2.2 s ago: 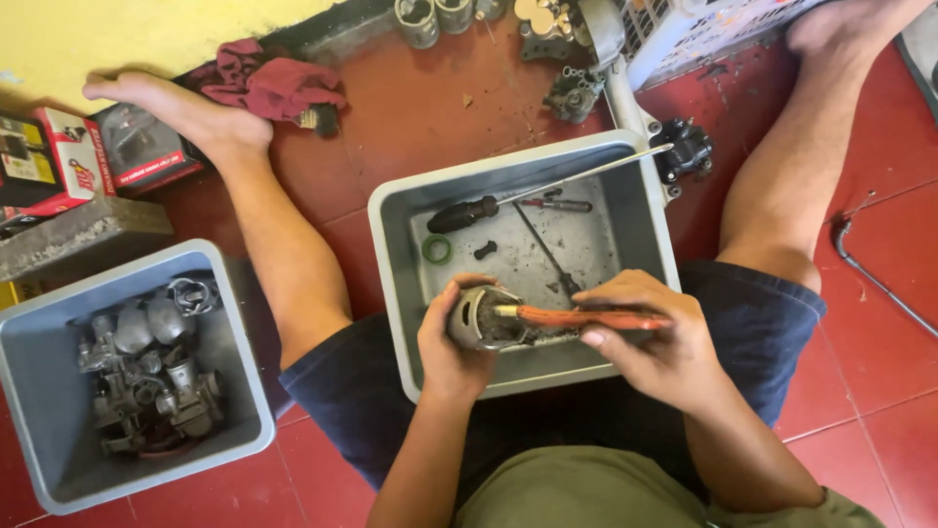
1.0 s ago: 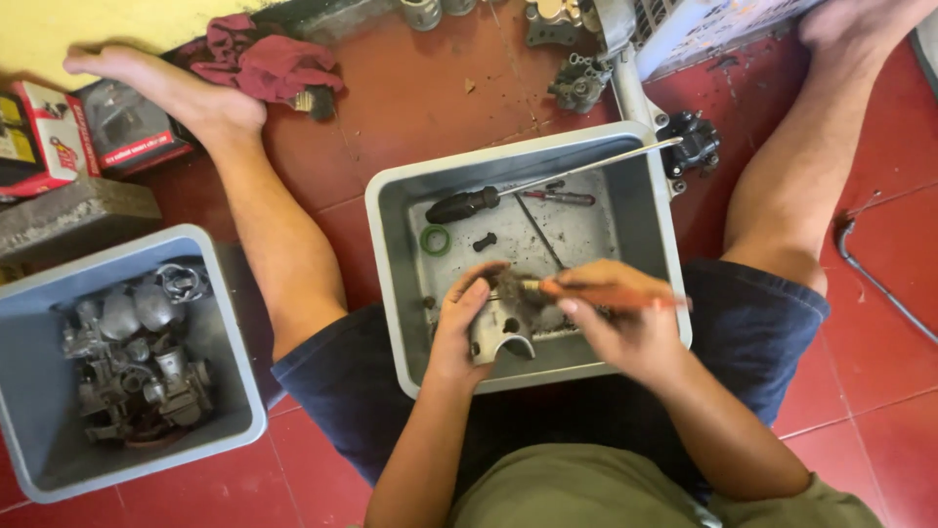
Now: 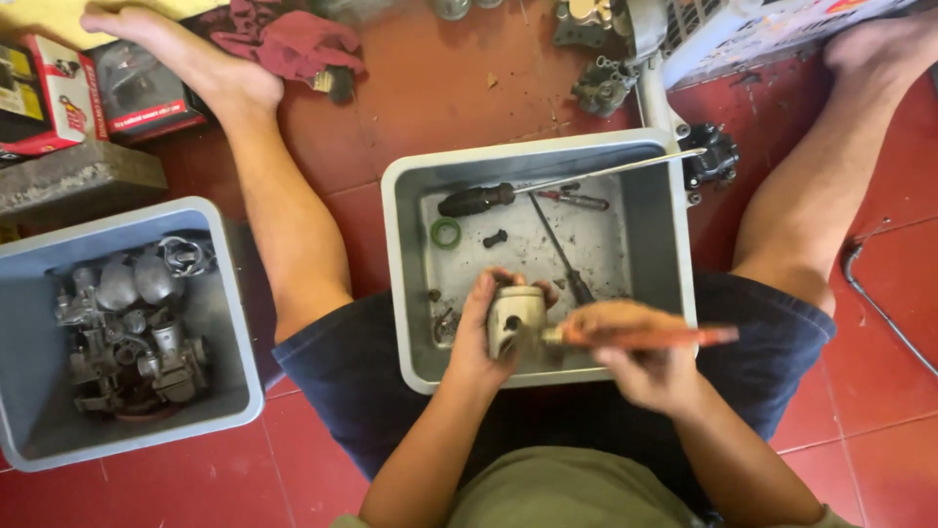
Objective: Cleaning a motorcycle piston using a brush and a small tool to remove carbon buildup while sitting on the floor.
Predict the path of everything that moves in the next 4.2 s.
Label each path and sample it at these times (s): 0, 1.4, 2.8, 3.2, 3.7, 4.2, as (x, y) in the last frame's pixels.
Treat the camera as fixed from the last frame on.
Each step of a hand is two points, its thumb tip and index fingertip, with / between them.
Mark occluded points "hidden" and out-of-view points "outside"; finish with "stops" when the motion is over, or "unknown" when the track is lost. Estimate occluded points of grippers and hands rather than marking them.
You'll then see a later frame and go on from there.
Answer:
silver motorcycle piston: (516, 323) (512, 314) (496, 300) (516, 295) (518, 292) (513, 300)
orange-handled brush: (623, 337) (631, 331) (639, 317) (662, 325) (662, 336) (584, 359)
left hand: (483, 273)/(507, 277) (477, 273)/(504, 270) (450, 285)/(497, 248) (483, 295)/(505, 246) (482, 284)/(503, 266) (481, 288)/(508, 287)
right hand: (590, 341)/(589, 324) (587, 334)/(591, 318) (594, 316)/(598, 294) (617, 329)/(623, 303) (614, 333)/(623, 311) (566, 365)/(560, 340)

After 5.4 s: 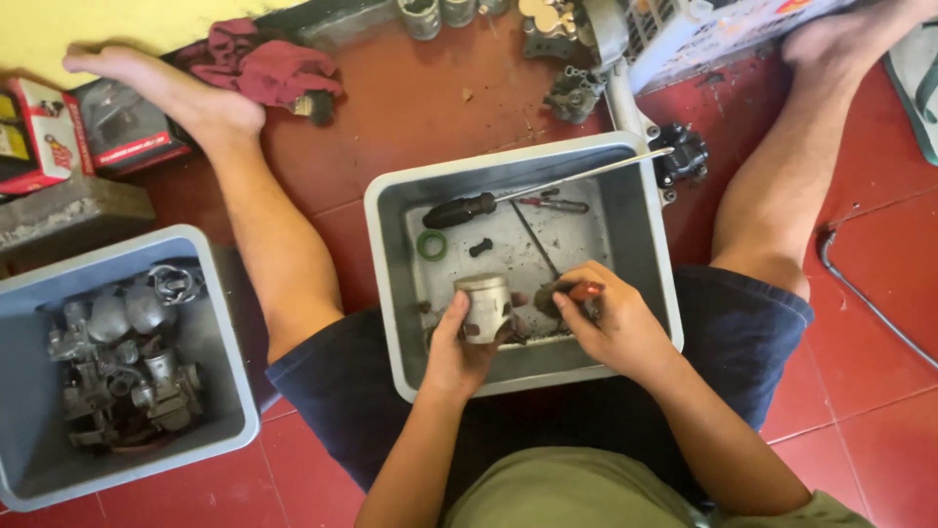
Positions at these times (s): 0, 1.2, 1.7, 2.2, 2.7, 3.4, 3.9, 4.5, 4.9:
silver motorcycle piston: (484, 308) (520, 245) (468, 265) (451, 290) (460, 295) (458, 294) (459, 296) (466, 295) (474, 295)
orange-handled brush: (575, 295) (528, 305) stops
small screwdriver with red neck: (555, 204) hidden (599, 249) (548, 280) (555, 285) (556, 284) (560, 279) stops
left hand: (453, 290)/(490, 283) (515, 213)/(509, 230) (430, 249)/(505, 227) (404, 277)/(479, 249) (421, 290)/(486, 255) (426, 286)/(478, 250) (426, 288)/(484, 252) (444, 292)/(482, 249) (448, 289)/(483, 252)
right hand: (554, 298)/(557, 294) (557, 218)/(553, 210) (593, 276)/(578, 249) (554, 291)/(539, 278) (552, 298)/(537, 284) (553, 297)/(540, 283) (557, 294)/(543, 278) (566, 292)/(554, 278) (559, 295)/(550, 282)

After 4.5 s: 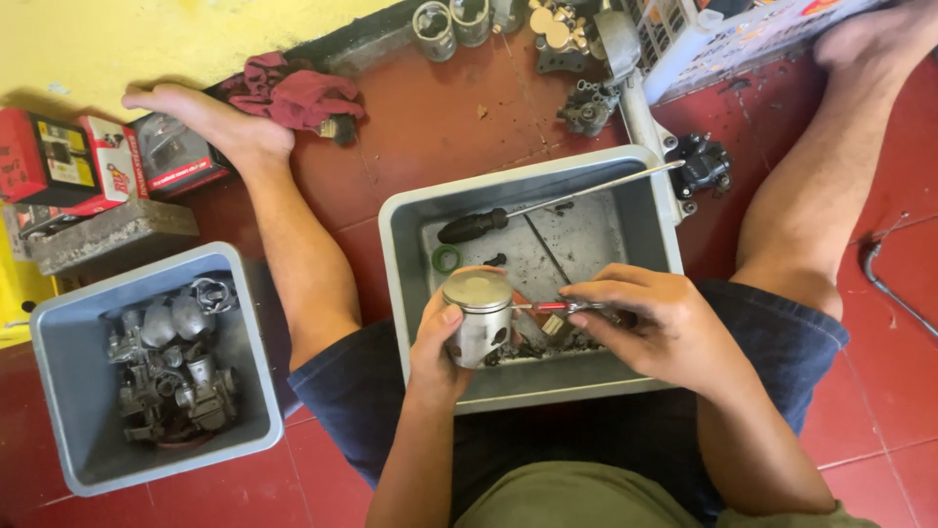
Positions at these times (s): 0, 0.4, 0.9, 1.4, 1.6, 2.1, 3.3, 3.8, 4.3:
left hand: (454, 313)/(496, 269) (459, 309)/(496, 272) (450, 308)/(496, 271) (452, 309)/(499, 272) (455, 309)/(497, 274) (460, 316)/(497, 270) (490, 327)/(483, 268) (526, 343)/(476, 263) (530, 320)/(452, 261)

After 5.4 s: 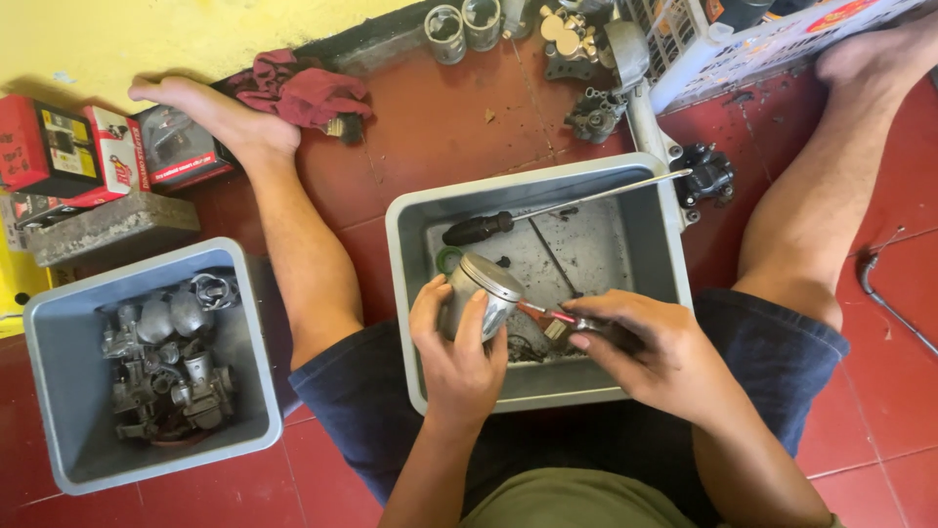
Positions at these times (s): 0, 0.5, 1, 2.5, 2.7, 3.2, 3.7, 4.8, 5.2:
silver motorcycle piston: (481, 295) (481, 299) (482, 301) (481, 298) (485, 303) (516, 310) (506, 293) (402, 319) (410, 324)
small screwdriver with red neck: (577, 321) (575, 328) (575, 337) (565, 323) (566, 325) (572, 289) (558, 303) (496, 347) (488, 338)
left hand: (493, 302)/(484, 292) (492, 318)/(498, 297) (484, 311)/(510, 304) (482, 310)/(507, 297) (491, 316)/(497, 294) (541, 325)/(508, 286) (496, 322)/(469, 261) (420, 330)/(384, 285) (436, 333)/(388, 297)
right hand: (576, 341)/(570, 322) (579, 354)/(565, 320) (576, 360)/(564, 329) (579, 332)/(558, 327) (588, 325)/(566, 324) (567, 313)/(556, 274) (531, 337)/(541, 261) (508, 377)/(492, 339) (510, 373)/(494, 330)

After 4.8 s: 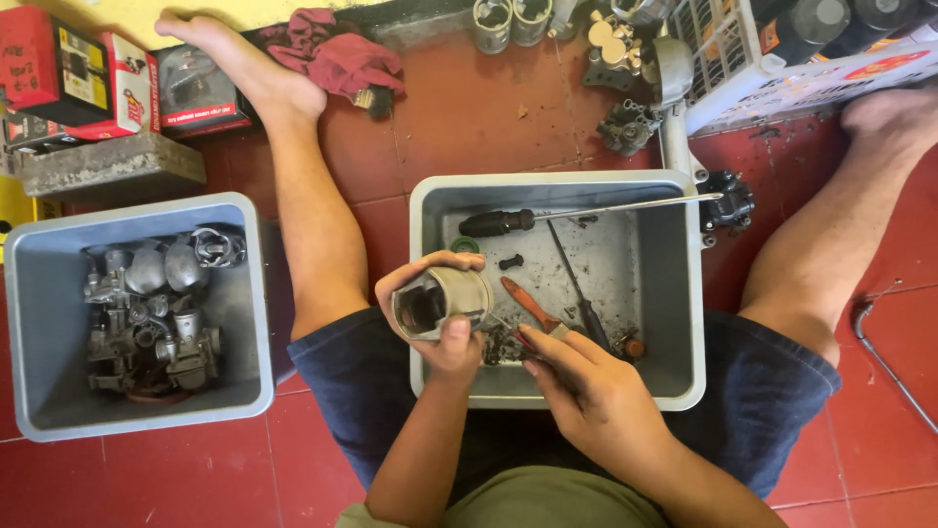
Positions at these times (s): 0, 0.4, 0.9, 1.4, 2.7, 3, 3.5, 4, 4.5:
silver motorcycle piston: (440, 304) (447, 310) (453, 309) (450, 309) (469, 271) (492, 281) (504, 284) (523, 288) (485, 266)
small screwdriver with red neck: (525, 342) (513, 332) (509, 327) (507, 318) (598, 299) (568, 303) (564, 301) (570, 300) (577, 282)
left hand: (459, 316)/(423, 267) (474, 322)/(426, 280) (479, 320)/(430, 282) (483, 313)/(426, 285) (406, 246)/(481, 244) (469, 263)/(483, 244) (462, 268)/(494, 242) (515, 287)/(510, 242) (435, 242)/(482, 239)
right hand: (534, 373)/(522, 333) (535, 369)/(526, 325) (531, 364)/(526, 320) (547, 366)/(530, 315) (570, 322)/(575, 298) (549, 317)/(543, 298) (534, 324)/(545, 286) (562, 316)/(556, 296) (576, 294)/(580, 278)

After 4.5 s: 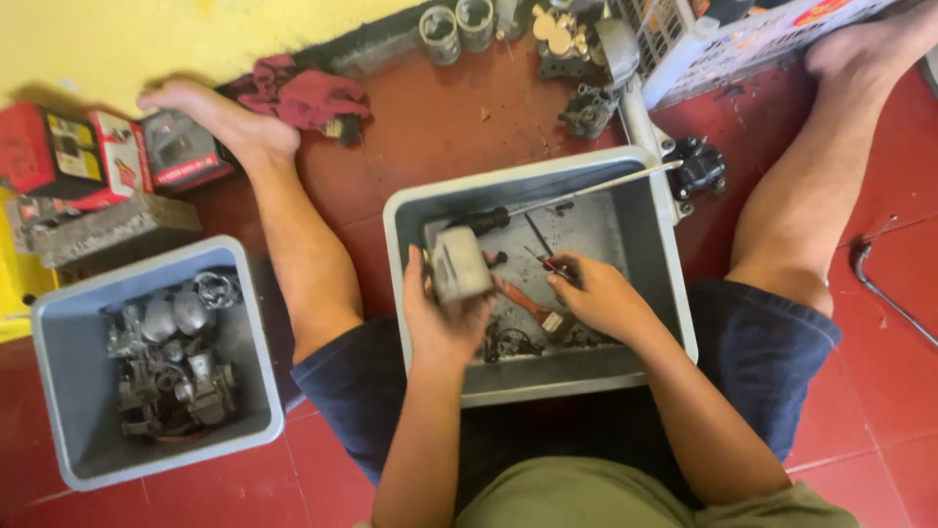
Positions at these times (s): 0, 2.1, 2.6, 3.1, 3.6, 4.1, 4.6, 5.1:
silver motorcycle piston: (459, 264) (500, 295) (501, 300) (505, 302) (509, 299) (508, 302) (496, 308) (493, 324)
orange-handled brush: (536, 311) (552, 330) (569, 342) (565, 392) (530, 404) (563, 392) (595, 364) (611, 401)
small screwdriver with red neck: (558, 270) hidden hidden (538, 285) stops
left hand: (406, 246)/(455, 238) (465, 268)/(508, 268) (464, 274)/(518, 279) (467, 271)/(528, 280) (472, 280)/(523, 286) (470, 281)/(515, 281) (459, 291)/(498, 279) (459, 323)/(508, 292)
right hand: (554, 281)/(559, 265) (523, 316)/(525, 314) (567, 300)/(565, 306) (526, 345)/(531, 345) (529, 362)/(522, 355) (542, 343)/(531, 338) (537, 350)/(555, 336) (547, 382)/(562, 369)

